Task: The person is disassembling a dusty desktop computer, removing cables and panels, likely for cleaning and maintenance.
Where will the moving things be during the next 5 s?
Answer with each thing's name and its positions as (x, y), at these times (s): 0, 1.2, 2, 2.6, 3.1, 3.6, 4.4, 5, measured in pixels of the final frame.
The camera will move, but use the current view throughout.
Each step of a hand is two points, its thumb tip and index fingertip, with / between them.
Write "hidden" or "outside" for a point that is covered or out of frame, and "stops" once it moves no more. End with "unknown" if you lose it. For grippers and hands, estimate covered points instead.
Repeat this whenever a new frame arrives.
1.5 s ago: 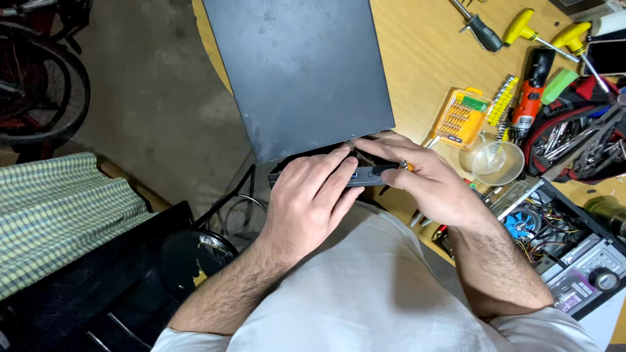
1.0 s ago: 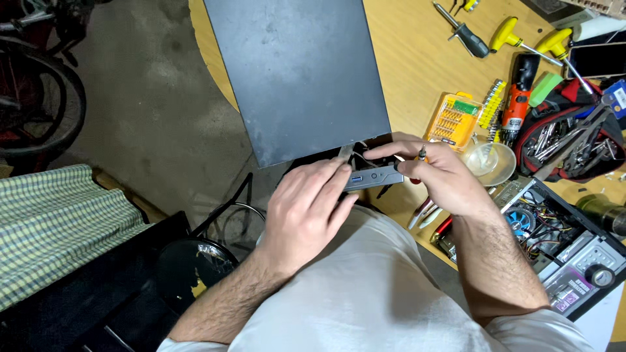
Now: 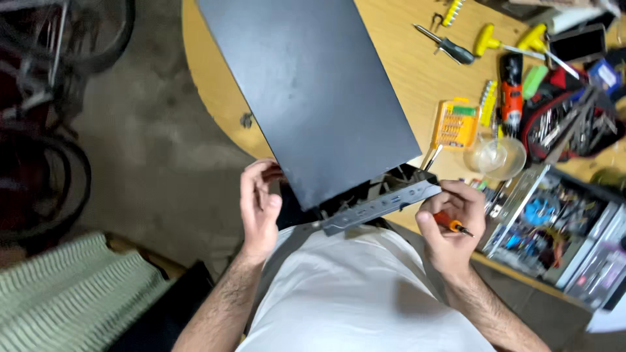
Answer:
black computer case: (308, 88) (307, 67) (376, 120) stops
black front panel with USB ports: (381, 206) (387, 194) (377, 203) stops
small orange screwdriver: (452, 224) (425, 213) hidden hidden hidden (238, 160) (241, 147) hidden
left hand: (276, 192)/(269, 167) (338, 234)/(343, 210) (264, 205)/(263, 196) (134, 151)/(136, 146) (102, 136)/(104, 130) (85, 117)/(92, 112) (71, 124)/(78, 118) outside
right hand: (420, 209)/(442, 183) (404, 202)/(441, 184) (324, 268)/(306, 263) (248, 185)/(244, 194) (250, 167)/(244, 187) (238, 155)/(239, 173) (242, 138)/(238, 152) (212, 105)/(218, 124)

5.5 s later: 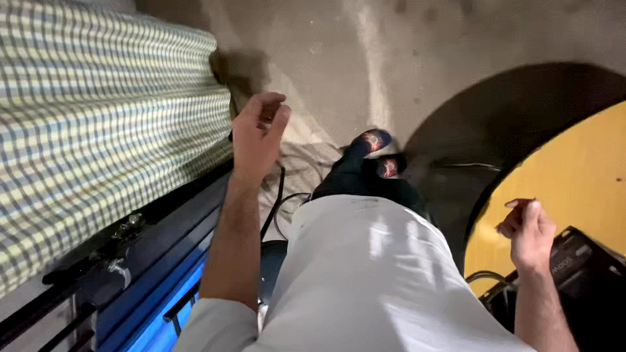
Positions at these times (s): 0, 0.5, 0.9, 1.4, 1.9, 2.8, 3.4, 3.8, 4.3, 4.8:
black computer case: (577, 298) (577, 298) (577, 298) (590, 289) (569, 269) outside (594, 296) (590, 291) (594, 290) (576, 272)
black front panel with USB ports: outside outside outside outside outside outside outside outside outside (545, 329)
small orange screwdriver: hidden (485, 257) (449, 350) outside outside hidden hidden hidden hidden (603, 335)
left hand: (286, 108)/(285, 99) (443, 132)/(445, 129) (573, 238)/(568, 237) outside outside outside outside outside outside outside
right hand: (537, 200)/(507, 209) (480, 247)/(480, 241) (453, 339)/(460, 334) outside outside outside outside outside outside (606, 333)/(583, 320)

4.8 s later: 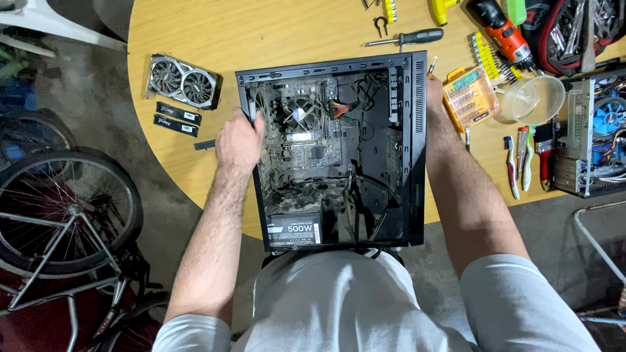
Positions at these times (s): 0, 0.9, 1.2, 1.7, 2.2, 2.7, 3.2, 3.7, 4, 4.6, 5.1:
black front panel with USB ports: (419, 149) (430, 144) (430, 147) (434, 143) (436, 142) (432, 142) (425, 137) (431, 139) (430, 146) (435, 150) (437, 149)
small orange screwdriver: (431, 71) (464, 152) (453, 190) (457, 196) (456, 208) (459, 227) (448, 208) (453, 203) (462, 171) (465, 153) (463, 156)
left hand: (261, 114)/(247, 123) (313, 215)/(314, 214) (309, 232)/(305, 233) (296, 237)/(293, 236) (300, 244)/(297, 243) (334, 253)/(332, 252) (401, 261)/(400, 259) (408, 261)/(408, 256) (399, 234)/(398, 230) (454, 125)/(418, 106) (428, 97)/(409, 107)
right hand: (422, 77)/(420, 88) (446, 148)/(446, 157) (417, 191)/(448, 185) (432, 193)/(453, 197) (430, 207)/(453, 211) (434, 225)/(452, 220) (427, 220)/(446, 210) (433, 219)/(450, 210) (427, 181)/(456, 173) (435, 161)/(456, 157) (435, 161)/(457, 158)

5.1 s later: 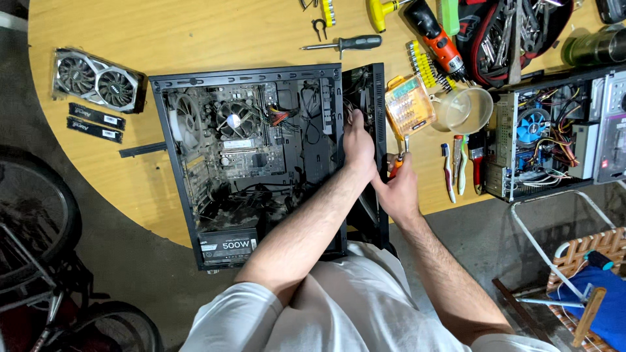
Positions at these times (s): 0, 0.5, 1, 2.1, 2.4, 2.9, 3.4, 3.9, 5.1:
black front panel with USB ports: (375, 156) (373, 154) (377, 151) (371, 155) (373, 155) (366, 159) (362, 159) (364, 157) (371, 159)
small orange screwdriver: (397, 164) (395, 163) (396, 163) (386, 163) (385, 164) (378, 166) (375, 163) (377, 162) (397, 160)
left hand: (361, 106)/(348, 113) (349, 112)/(341, 117) (352, 135)/(345, 131) (303, 118)/(302, 125) (300, 123)/(294, 127) (295, 123)/(292, 133) (289, 127)/(287, 133) (288, 126)/(284, 135) (314, 215)/(319, 201)
right hand: (372, 169)/(392, 166) (370, 169)/(391, 165) (371, 170)/(393, 164) (360, 169)/(382, 163) (359, 169)/(381, 162) (354, 173)/(375, 165) (350, 173)/(372, 164) (351, 171)/(373, 162) (366, 163)/(391, 158)

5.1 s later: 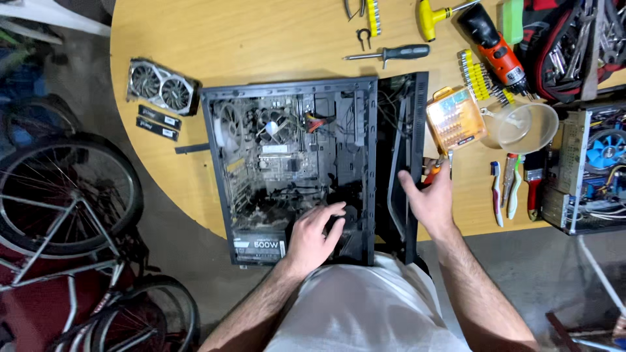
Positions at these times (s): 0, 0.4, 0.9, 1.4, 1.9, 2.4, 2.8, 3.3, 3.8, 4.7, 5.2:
black computer case: (291, 171) (291, 171) (291, 171) (291, 171) (291, 171) (291, 171) (291, 171) (291, 171) (293, 172) (284, 182) (293, 179)
black front panel with USB ports: (404, 168) (406, 167) (404, 166) (404, 166) (404, 166) (404, 166) (404, 166) (404, 166) (408, 164) (384, 171) (476, 130)
small orange screwdriver: (433, 171) (442, 168) (451, 195) (385, 256) (431, 198) hidden hidden hidden hidden hidden hidden
left hand: (340, 219)/(346, 206) (332, 235)/(338, 227) (341, 244)/(335, 253) (384, 261)/(384, 251) (367, 251)/(360, 263) (311, 242)/(308, 250) (247, 215)/(244, 224) (233, 205)/(233, 211) (238, 186)/(216, 163) (234, 175)/(212, 138) (226, 203)/(195, 188)
right hand: (399, 172)/(427, 169) (417, 162)/(440, 166) (429, 191)/(442, 193) (383, 262)/(381, 257) (426, 204)/(431, 200) (401, 207)/(402, 199) (308, 130)/(312, 115) (296, 143)/(299, 121) (402, 181)/(424, 164) (361, 189)/(391, 158) (392, 218)/(417, 206)

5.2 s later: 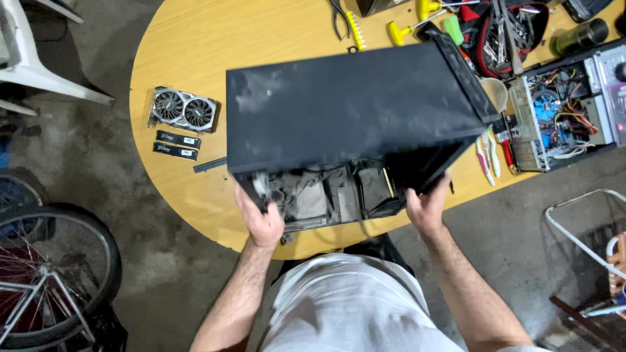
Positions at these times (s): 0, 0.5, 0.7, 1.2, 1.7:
black computer case: (347, 132) (340, 230) (332, 229) (378, 236) (378, 236)
black front panel with USB ports: (462, 93) (450, 198) (420, 192) (393, 192) (395, 201)
small orange screwdriver: hidden hidden hidden (416, 191) (396, 189)
left hand: (269, 191)/(245, 174) (295, 250)/(280, 229) (304, 264)/(290, 245) (482, 307)/(475, 274) (514, 274)/(475, 218)
right hand: (413, 185)/(433, 165) (409, 217)/(418, 200) (414, 224)/(417, 205) (423, 227)/(412, 205) (387, 207)/(396, 195)

